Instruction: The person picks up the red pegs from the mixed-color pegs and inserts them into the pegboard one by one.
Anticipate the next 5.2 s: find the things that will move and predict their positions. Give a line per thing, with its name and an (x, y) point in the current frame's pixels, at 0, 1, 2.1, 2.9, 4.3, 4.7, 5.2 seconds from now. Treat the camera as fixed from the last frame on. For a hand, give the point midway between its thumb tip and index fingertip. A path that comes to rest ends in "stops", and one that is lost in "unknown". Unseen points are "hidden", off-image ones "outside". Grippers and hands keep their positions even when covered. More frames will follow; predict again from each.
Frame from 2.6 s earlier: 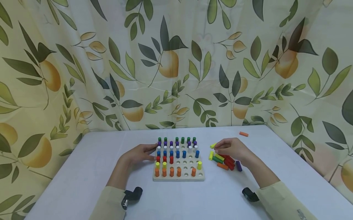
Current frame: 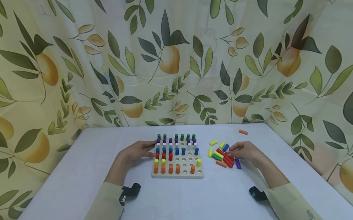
red peg: (230, 156) (231, 153) (232, 153) (226, 147) (210, 149) (202, 147) (197, 145)
right hand: (235, 153) (235, 154) (235, 149) (230, 145) (214, 146) (207, 144) (201, 143)

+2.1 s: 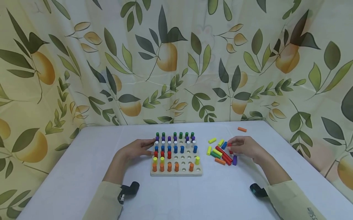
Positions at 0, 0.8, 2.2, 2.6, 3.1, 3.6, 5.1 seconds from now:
red peg: (231, 151) (224, 145) (209, 146) (201, 145) (195, 144) (192, 144) (184, 148)
right hand: (233, 146) (228, 143) (213, 144) (206, 142) (200, 142) (196, 141) (188, 145)

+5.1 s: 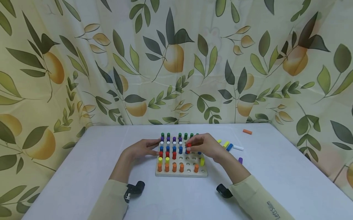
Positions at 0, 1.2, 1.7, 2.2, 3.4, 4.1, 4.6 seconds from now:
red peg: (189, 149) (186, 148) (184, 151) (184, 152) (181, 155) stops
right hand: (193, 146) (190, 146) (189, 150) (189, 151) (186, 154) stops

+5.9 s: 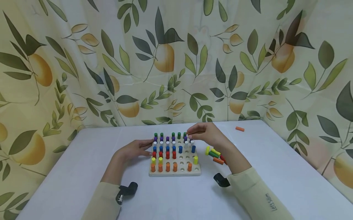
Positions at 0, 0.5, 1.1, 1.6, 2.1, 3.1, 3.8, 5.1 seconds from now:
right hand: (194, 134) (206, 131) (218, 134) (222, 138) (224, 142) (220, 146) stops

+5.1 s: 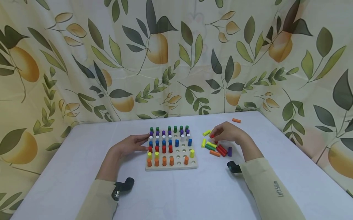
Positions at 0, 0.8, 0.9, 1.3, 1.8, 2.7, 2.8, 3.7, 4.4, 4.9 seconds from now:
red peg: (213, 139) (214, 135) (214, 134) (213, 133) (212, 129) (208, 128) (208, 127) (205, 127) (202, 129) (198, 130)
right hand: (217, 138) (217, 133) (217, 133) (216, 132) (217, 128) (213, 125) (213, 125) (210, 125) (207, 127) (204, 127)

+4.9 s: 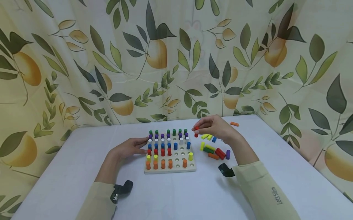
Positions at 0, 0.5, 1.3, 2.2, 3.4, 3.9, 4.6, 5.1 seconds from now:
red peg: (196, 132) (192, 135) (188, 139) (183, 142) (178, 144) (176, 145) (176, 147) (176, 149)
right hand: (202, 130) (197, 133) (192, 138) (188, 140) (183, 142) (181, 143) (180, 145) (181, 148)

